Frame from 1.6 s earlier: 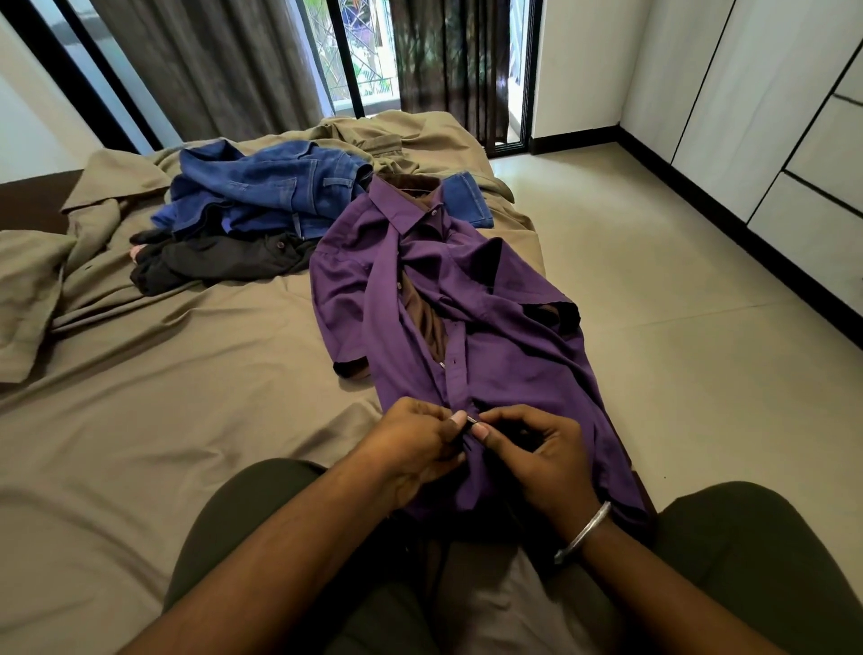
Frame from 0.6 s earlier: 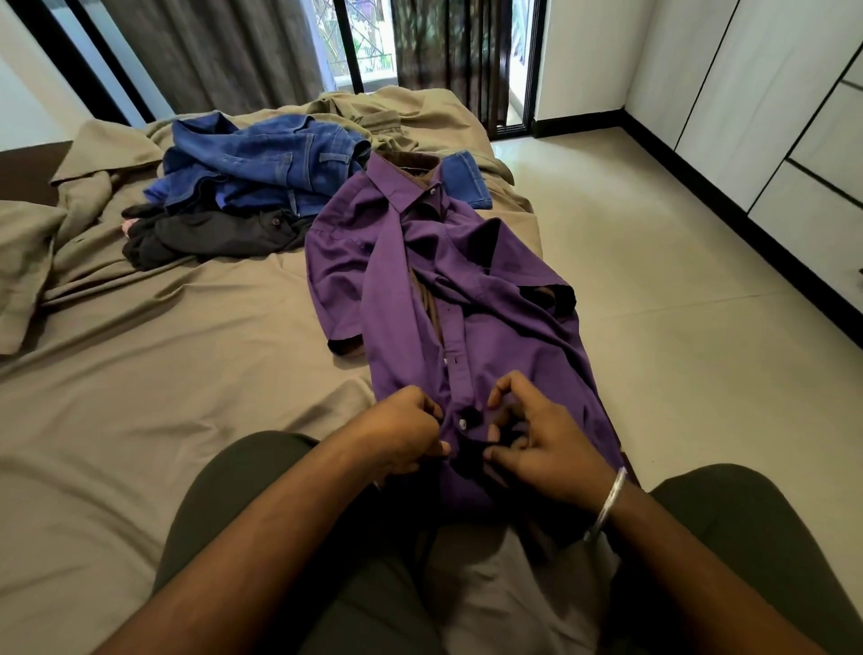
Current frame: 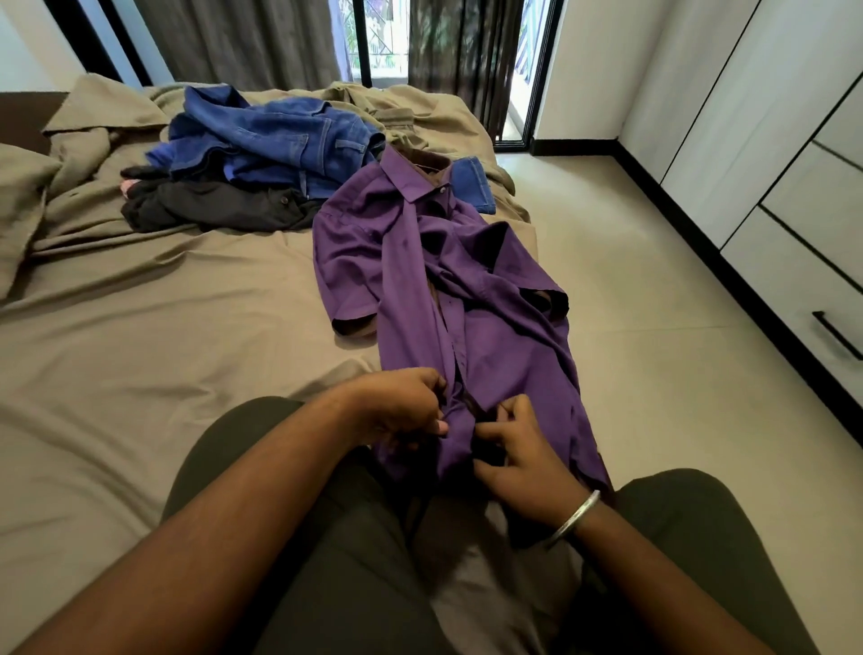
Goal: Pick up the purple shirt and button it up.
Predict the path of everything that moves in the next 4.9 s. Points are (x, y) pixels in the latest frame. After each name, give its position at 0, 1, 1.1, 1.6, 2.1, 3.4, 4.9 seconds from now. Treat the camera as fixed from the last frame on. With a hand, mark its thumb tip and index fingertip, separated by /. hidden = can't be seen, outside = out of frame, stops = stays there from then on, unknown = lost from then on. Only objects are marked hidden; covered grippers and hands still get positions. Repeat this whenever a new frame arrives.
purple short-sleeved shirt: (465, 338) (460, 352) (462, 351) (465, 355) (462, 358) (457, 354) (470, 349)
left hand: (440, 424)/(451, 400) (458, 420)/(447, 375) (453, 437)/(455, 376) (431, 396)/(434, 358) (451, 338)/(432, 342) (449, 352)/(441, 342) (464, 343)/(461, 346)
right hand: (463, 465)/(473, 461) (456, 509)/(467, 489) (456, 520)/(466, 518) (488, 475)/(514, 474) (472, 467)/(482, 464) (472, 364)/(465, 355) (470, 351)/(474, 348)

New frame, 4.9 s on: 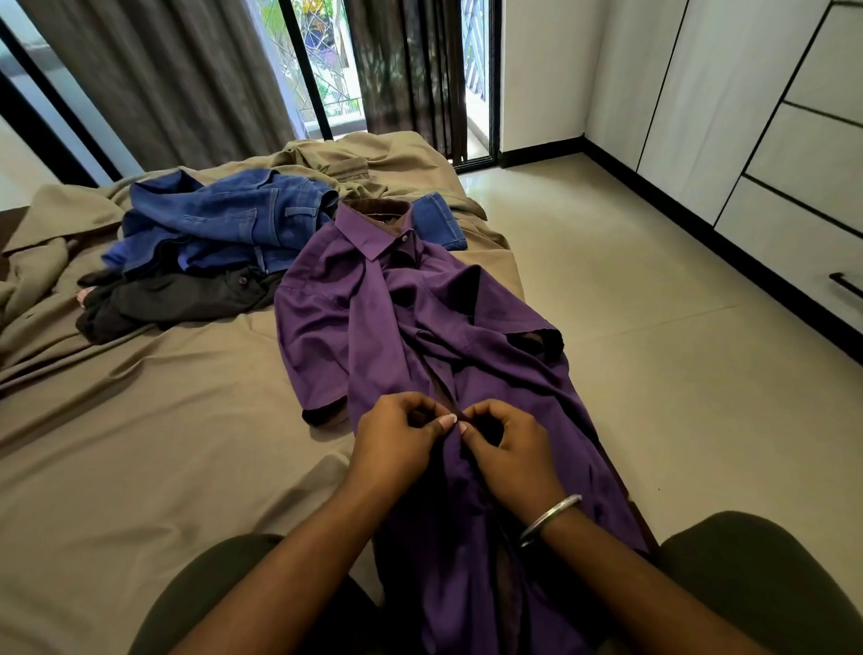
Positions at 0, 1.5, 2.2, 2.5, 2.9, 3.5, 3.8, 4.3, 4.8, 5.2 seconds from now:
purple short-sleeved shirt: (458, 421) (455, 420) (450, 431) (451, 447) (445, 433) (440, 423) (438, 424) (438, 418) (435, 418) (430, 417)
left hand: (450, 414)/(448, 418) (448, 418)/(447, 427) (443, 437)/(443, 456) (436, 489)/(427, 469) (434, 395)/(394, 433) (399, 411)/(394, 405) (395, 398)/(381, 377) (421, 403)/(404, 406) (417, 401)/(411, 399) (420, 396)/(404, 398)
right hand: (460, 422)/(461, 421) (454, 434)/(456, 423) (447, 437)/(455, 428) (442, 487)/(447, 465) (468, 431)/(477, 439) (466, 427)/(445, 426) (467, 410)/(456, 401) (422, 407)/(433, 401) (434, 396)/(432, 389) (422, 396)/(421, 389)

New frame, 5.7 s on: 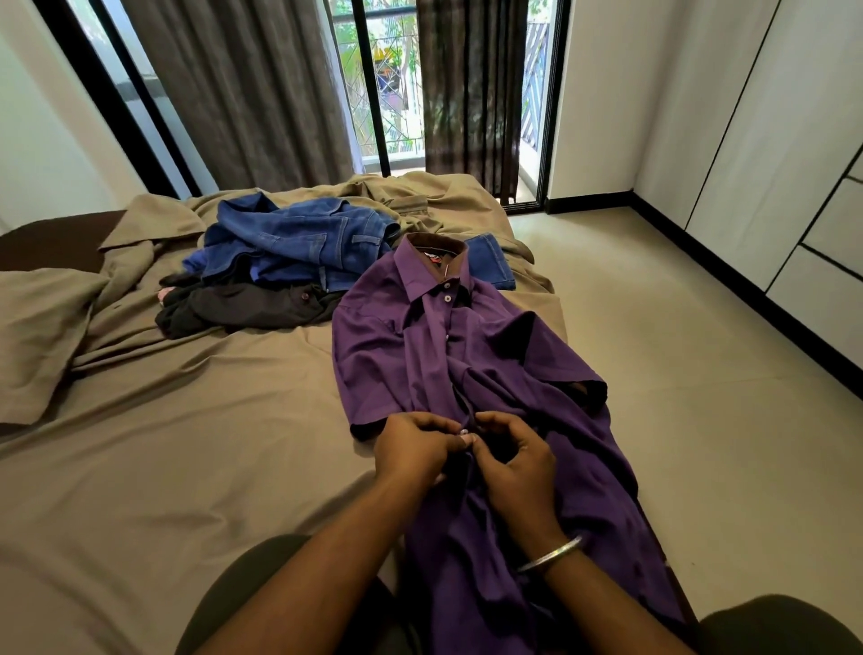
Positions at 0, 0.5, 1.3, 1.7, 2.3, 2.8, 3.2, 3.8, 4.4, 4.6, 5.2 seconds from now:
purple short-sleeved shirt: (472, 448) (476, 449) (477, 450) (480, 450) (477, 452) (475, 456) (481, 464) (494, 489) (496, 477) stops
left hand: (474, 437)/(462, 432) (473, 428)/(473, 429) (477, 430)/(477, 433) (474, 426)/(473, 434) (474, 425)/(471, 433) (467, 435)/(469, 443) (470, 455)/(468, 461) (474, 439)/(448, 434) (438, 425)/(430, 417) (449, 415)/(431, 407) (476, 430)/(463, 429)
right hand: (471, 438)/(477, 418) (480, 434)/(492, 427) (482, 437)/(499, 435) (494, 429)/(509, 441) (476, 448)/(497, 440) (471, 437)/(474, 436) (482, 437)/(477, 450) (491, 448)/(515, 443) (555, 406)/(565, 398) (481, 419)/(494, 414) (504, 447)/(503, 439)

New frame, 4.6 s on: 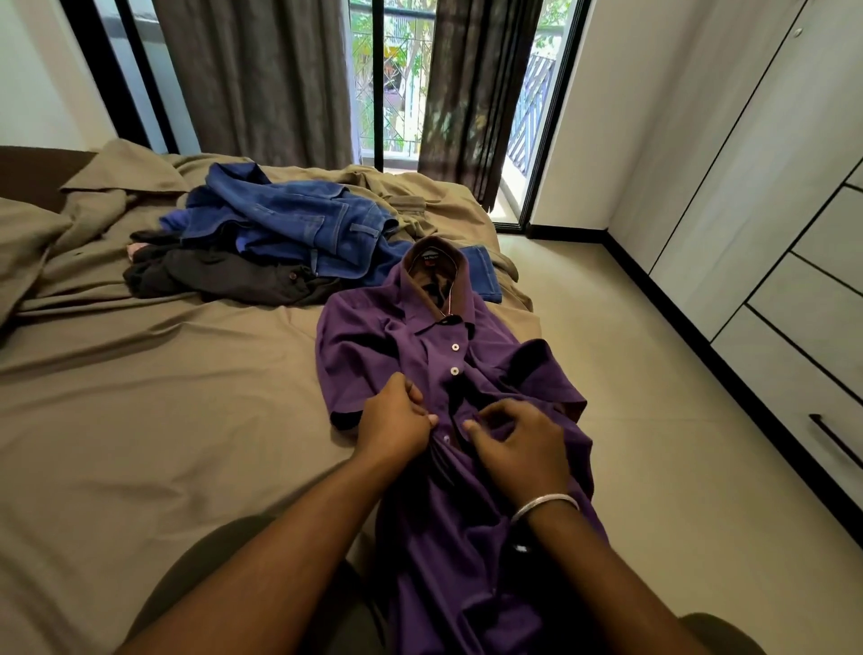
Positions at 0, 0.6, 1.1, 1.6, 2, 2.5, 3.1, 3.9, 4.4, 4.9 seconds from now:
purple short-sleeved shirt: (465, 479) (467, 479) (464, 478) (465, 478) (467, 477) (463, 478) (465, 482) (463, 488) (462, 488) (472, 519)
left hand: (433, 413)/(416, 403) (458, 431)/(444, 429) (443, 443)/(449, 437) (469, 437)/(462, 441) (467, 441)/(459, 450) (463, 439)/(459, 447) (463, 445)/(461, 448) (455, 445)/(457, 456) (446, 451)/(441, 463) (452, 491)/(446, 489)
right hand: (465, 420)/(477, 418) (480, 451)/(480, 443) (469, 429)/(466, 440) (480, 447)/(483, 444) (492, 443)/(490, 441) (468, 451)/(470, 440) (469, 451)/(465, 446) (460, 460)/(464, 447) (467, 457)/(460, 460) (467, 508)/(461, 507)

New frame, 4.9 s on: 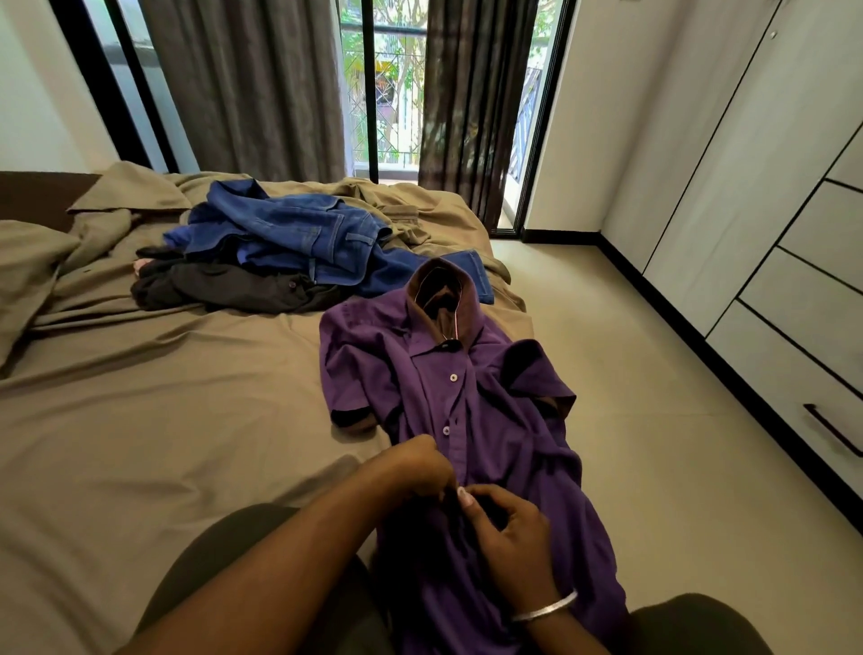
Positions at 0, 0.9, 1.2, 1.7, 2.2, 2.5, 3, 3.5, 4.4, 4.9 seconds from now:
purple short-sleeved shirt: (467, 506) (456, 487) stops
left hand: (448, 481)/(442, 480) (440, 421)/(435, 415) (440, 410)/(434, 406) (424, 419)/(427, 409) (450, 407)/(448, 407) (434, 400)/(433, 406) (441, 399)/(439, 411) (440, 409)/(437, 423) (440, 410)/(436, 429) (440, 409)/(439, 420)
right hand: (462, 496)/(455, 494) (447, 433)/(454, 422) (491, 421)/(488, 422) (472, 422)/(472, 417) (467, 419)/(465, 419) (469, 409)/(471, 410) (451, 413)/(451, 408) (457, 415)/(455, 408) (454, 418)/(452, 412) (451, 418)/(449, 411)

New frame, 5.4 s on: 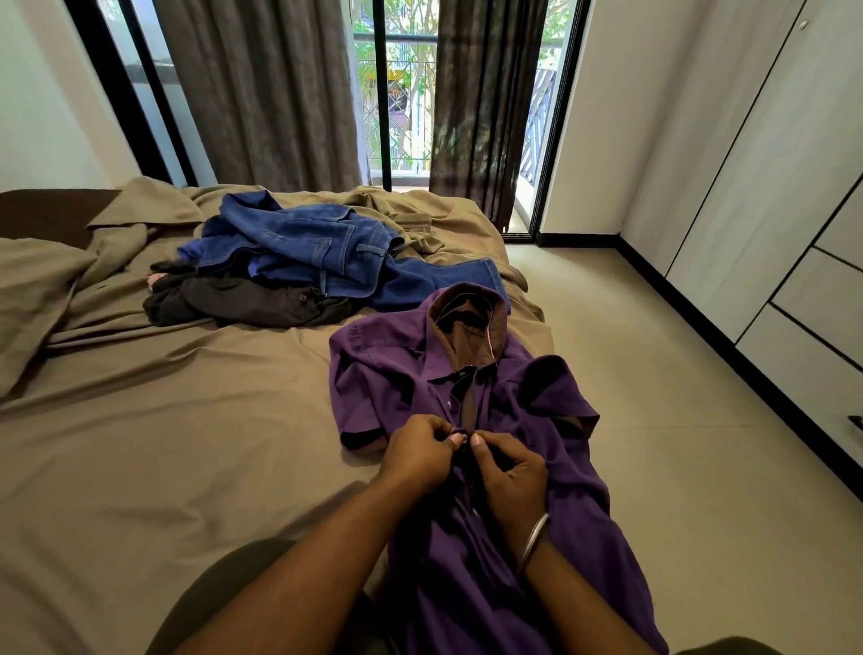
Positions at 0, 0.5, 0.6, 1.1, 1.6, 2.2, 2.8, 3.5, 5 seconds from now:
purple short-sleeved shirt: (475, 509) (476, 513) (474, 512) (475, 514) (474, 517) (473, 515) (474, 518) (473, 521) (487, 559)
left hand: (458, 430)/(458, 436) (474, 434)/(462, 430) (467, 434)/(459, 430) (452, 428)/(459, 435) (448, 434)/(447, 429) (447, 424)/(449, 413) (446, 433)/(456, 410) (463, 428)/(462, 425) (458, 515)/(464, 513)
right hand: (472, 440)/(466, 433) (471, 452)/(469, 437) (469, 452)/(468, 436) (467, 444)/(469, 433) (459, 446)/(459, 437) (458, 442)/(455, 433) (461, 441)/(454, 444) (471, 451)/(470, 440) (462, 496)/(478, 522)

